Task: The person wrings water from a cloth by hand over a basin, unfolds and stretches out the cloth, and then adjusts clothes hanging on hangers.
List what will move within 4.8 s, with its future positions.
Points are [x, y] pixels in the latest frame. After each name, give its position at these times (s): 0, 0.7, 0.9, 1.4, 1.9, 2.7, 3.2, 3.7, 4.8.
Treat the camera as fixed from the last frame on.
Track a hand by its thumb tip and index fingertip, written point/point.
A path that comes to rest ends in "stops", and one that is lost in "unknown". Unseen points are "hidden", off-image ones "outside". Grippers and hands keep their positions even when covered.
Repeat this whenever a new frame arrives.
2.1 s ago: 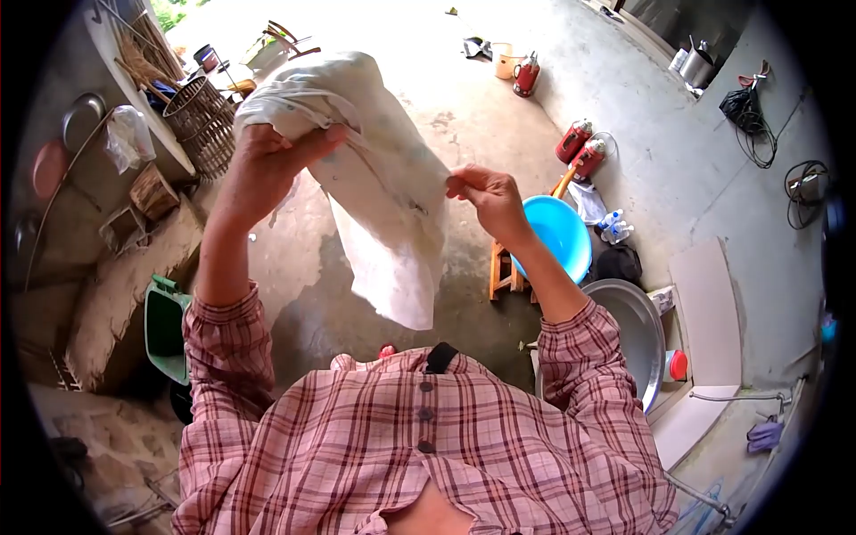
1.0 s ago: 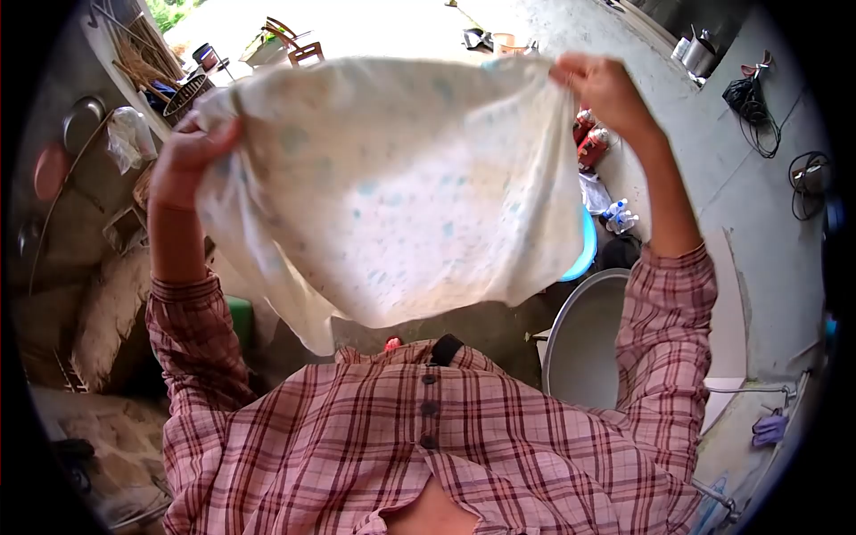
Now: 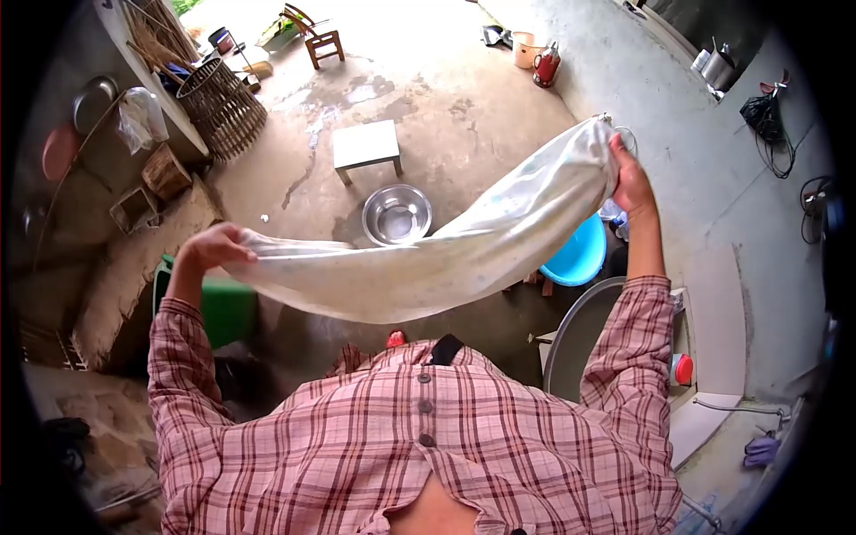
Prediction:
white cloth with blue pattern: [435, 267] [406, 175] [397, 185] [388, 204] [402, 201] [411, 237] [388, 231] [391, 211] [323, 232]
left hand: [254, 256]/[257, 250] [184, 137]/[185, 126] [171, 133]/[165, 123] [165, 137]/[167, 133] [158, 141]/[156, 140] [195, 165]/[193, 162] [177, 134]/[179, 131] [181, 130]/[182, 123] [356, 140]/[379, 104]
right hand: [617, 134]/[594, 131] [679, 129]/[665, 123] [684, 151]/[678, 142] [667, 176]/[668, 176] [682, 148]/[683, 139] [667, 188]/[667, 188] [658, 213]/[660, 211] [674, 195]/[675, 195] [382, 228]/[365, 201]

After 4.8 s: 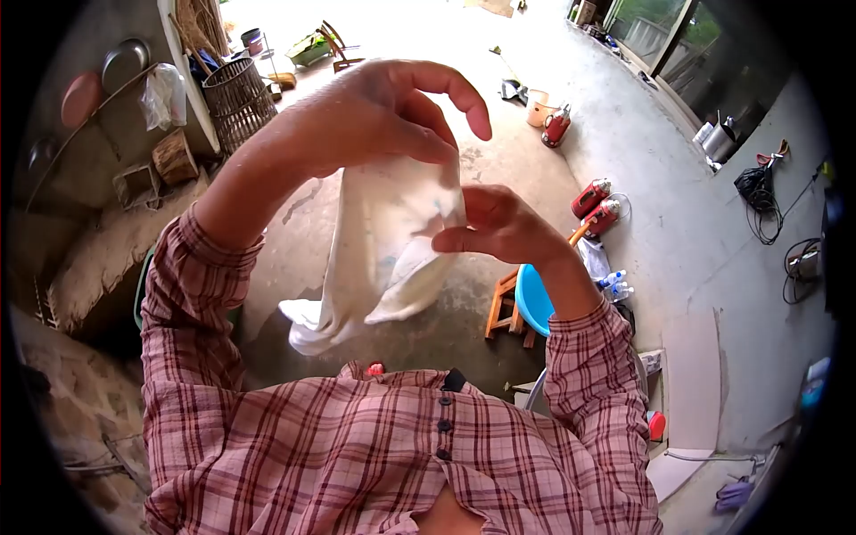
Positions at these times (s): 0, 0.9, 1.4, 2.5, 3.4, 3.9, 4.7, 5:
white cloth with blue pattern: [388, 234] [427, 199] [453, 209] [506, 213] [525, 244] [559, 236] [445, 210] [439, 193]
left hand: [450, 155]/[477, 131] [372, 30]/[383, 5] [376, 31]/[381, 10] [437, 57]/[446, 43] [544, 189]/[531, 165] [449, 245]/[443, 236] [290, 89]/[288, 75] [276, 77]/[266, 68]
right hand: [438, 244]/[422, 217] [566, 273]/[569, 277] [617, 273]/[621, 266] [692, 147]/[664, 132] [584, 128]/[587, 129] [685, 101]/[678, 103] [647, 170]/[649, 182] [651, 160]/[652, 171]

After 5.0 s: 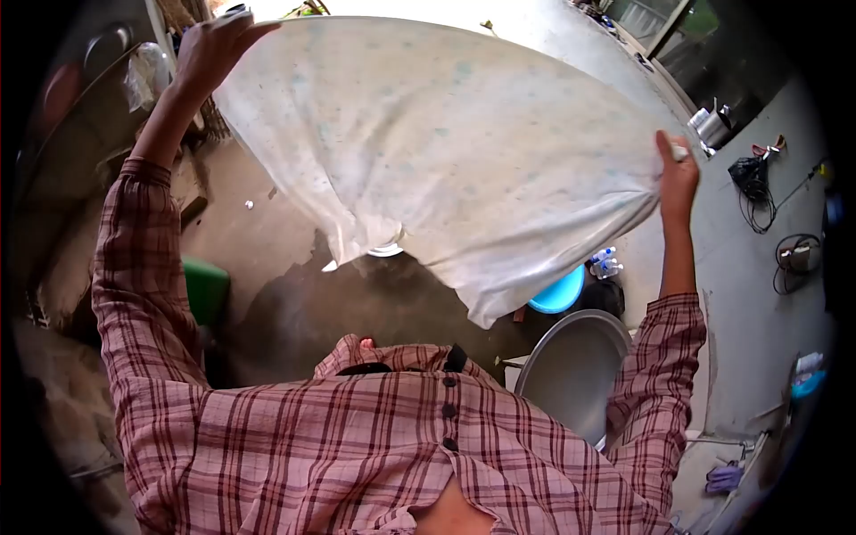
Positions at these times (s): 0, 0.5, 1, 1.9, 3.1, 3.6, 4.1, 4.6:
white cloth with blue pattern: [441, 154] [433, 159] [417, 176] [452, 155] [456, 175] [459, 212] [510, 146] hidden
left hand: [266, 34]/[256, 25] [280, 27]/[260, 20] [308, 48]/[273, 47] [360, 33]/[343, 42] [469, 43]/[469, 50] [512, 62]/[505, 45] [438, 229]/[458, 163] unknown
right hand: [658, 134]/[658, 145] [673, 111]/[660, 111] [601, 152]/[601, 153] [621, 98]/[610, 106] [547, 77]/[554, 88] [506, 92]/[509, 74] outside unknown

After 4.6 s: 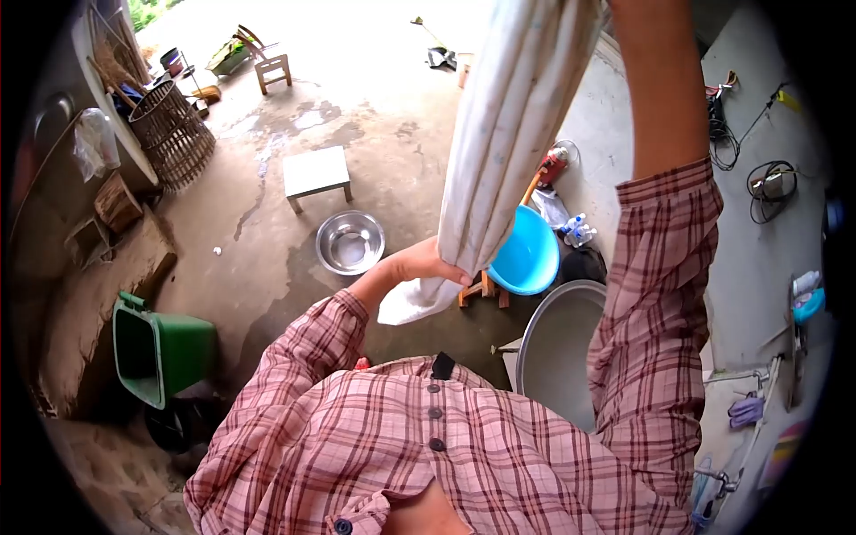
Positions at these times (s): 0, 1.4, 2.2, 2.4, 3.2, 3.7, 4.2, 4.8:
white cloth with blue pattern: hidden [371, 283] [535, 315] [561, 309] [462, 288] [481, 337] [466, 428] [460, 516]

